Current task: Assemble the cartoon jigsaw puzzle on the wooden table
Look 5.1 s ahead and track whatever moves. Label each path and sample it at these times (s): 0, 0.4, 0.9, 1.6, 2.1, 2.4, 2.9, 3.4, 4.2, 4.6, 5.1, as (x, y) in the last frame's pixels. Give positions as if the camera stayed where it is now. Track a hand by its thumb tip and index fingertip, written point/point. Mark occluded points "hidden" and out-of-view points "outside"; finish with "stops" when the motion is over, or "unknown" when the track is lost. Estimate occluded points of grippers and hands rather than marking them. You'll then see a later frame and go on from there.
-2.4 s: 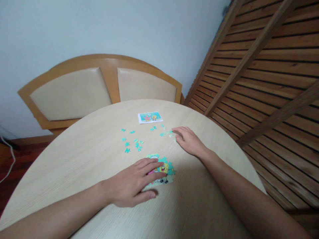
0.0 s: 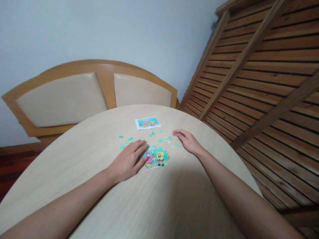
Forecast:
pale green puzzle piece: hidden hidden hidden hidden (183, 139) (181, 139) (149, 157) (146, 159) (144, 166) (144, 168) (142, 170)
left hand: (148, 158)/(149, 146) (147, 160)/(151, 150) (148, 160)/(149, 149) (141, 161)/(148, 154) (146, 164)/(151, 156) (146, 164)/(152, 156) (151, 159)/(152, 157) (146, 160)/(150, 158) (143, 167)/(150, 167) (144, 167)/(149, 167) (134, 154)/(137, 152)
right hand: (178, 134)/(172, 132) (171, 141)/(167, 131) (178, 136)/(177, 135) (181, 138)/(180, 135) (181, 140)/(182, 139) (180, 140)/(179, 138) (149, 157)/(151, 158) (152, 164)/(148, 155) (153, 168)/(148, 162) (153, 168)/(148, 163) (152, 170)/(146, 165)

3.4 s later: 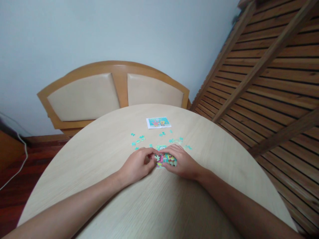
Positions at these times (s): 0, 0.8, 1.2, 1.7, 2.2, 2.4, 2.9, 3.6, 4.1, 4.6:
pale green puzzle piece: (158, 158) (155, 165) (155, 166) (153, 168) stops
left hand: (156, 159)/(160, 158) (153, 166)/(160, 166) (154, 166)/(158, 166) (145, 152)/(148, 150) (139, 146)/(139, 143) (145, 149)/(147, 143) (143, 144)/(144, 141) (150, 151)/(152, 151) (143, 147)/(147, 146) (150, 152)/(152, 147)
right hand: (162, 164)/(158, 154) (162, 168)/(158, 161) (162, 168)/(158, 162) (162, 170)/(156, 164) (163, 175)/(157, 171) (163, 174)/(156, 170) (163, 175)/(156, 170) stops

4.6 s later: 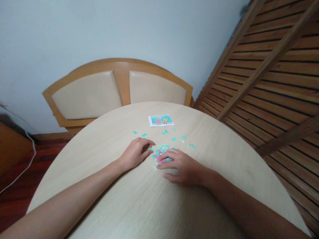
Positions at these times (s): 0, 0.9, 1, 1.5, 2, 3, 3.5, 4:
left hand: (152, 150)/(155, 145) (152, 149)/(155, 144) (153, 148)/(154, 143) (154, 150)/(155, 145) (153, 151)/(156, 147) (148, 148)/(150, 144) (141, 141)/(142, 138) (141, 140)/(143, 137)
right hand: (165, 176)/(158, 169) (164, 174)/(156, 159) (164, 174)/(156, 159) stops

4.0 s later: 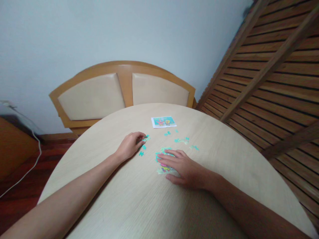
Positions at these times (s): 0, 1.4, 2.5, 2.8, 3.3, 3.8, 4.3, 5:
green and white puzzle piece: (145, 140) (155, 151) (159, 152) (157, 153) (159, 153) hidden hidden hidden
left hand: (144, 142)/(145, 138) (156, 148)/(156, 143) (158, 151)/(160, 147) (158, 150)/(160, 148) (158, 150)/(160, 149) (157, 153)/(160, 146) (152, 145)/(152, 140) (161, 162)/(160, 152)
right hand: (167, 178)/(158, 163) (166, 182)/(156, 167) (168, 182)/(157, 170) (168, 182)/(156, 168) (168, 182)/(157, 168) (167, 182)/(156, 167) (166, 181)/(157, 168) (181, 148)/(179, 148)

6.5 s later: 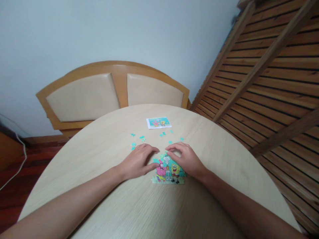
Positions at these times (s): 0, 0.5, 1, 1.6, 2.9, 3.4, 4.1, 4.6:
light green puzzle piece: (165, 152) (159, 154) (159, 155) (161, 157) hidden hidden hidden hidden
left hand: (159, 165)/(160, 153) (157, 154)/(159, 151) (156, 155)/(159, 155) (157, 164)/(162, 161) (143, 148)/(144, 147) (145, 151)/(147, 151) (146, 151)/(149, 152) (148, 149)/(151, 151)
right hand: (168, 151)/(166, 151) (161, 155)/(158, 155) (164, 156)/(157, 155) (166, 161)/(159, 154) (165, 171)/(162, 157) stops

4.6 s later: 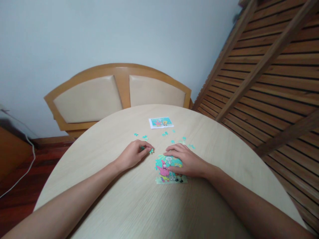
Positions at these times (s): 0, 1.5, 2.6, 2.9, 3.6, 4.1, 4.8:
turquoise patterned puzzle piece: (152, 151) (156, 159) (155, 159) (155, 159) (155, 159) hidden hidden
turquoise edge puzzle piece: hidden hidden hidden hidden (147, 150) (153, 157) (155, 160)
left hand: (151, 148)/(154, 150) (156, 156)/(157, 158) (147, 146)/(151, 145) (147, 148)/(151, 148) (146, 151)/(148, 149) (151, 155)/(151, 157) (154, 161)/(156, 158)
right hand: (168, 170)/(163, 156) (166, 172)/(162, 158) (164, 182)/(156, 163) (165, 183)/(157, 164) (164, 180)/(157, 164) (163, 172)/(157, 160) (163, 172)/(158, 161)

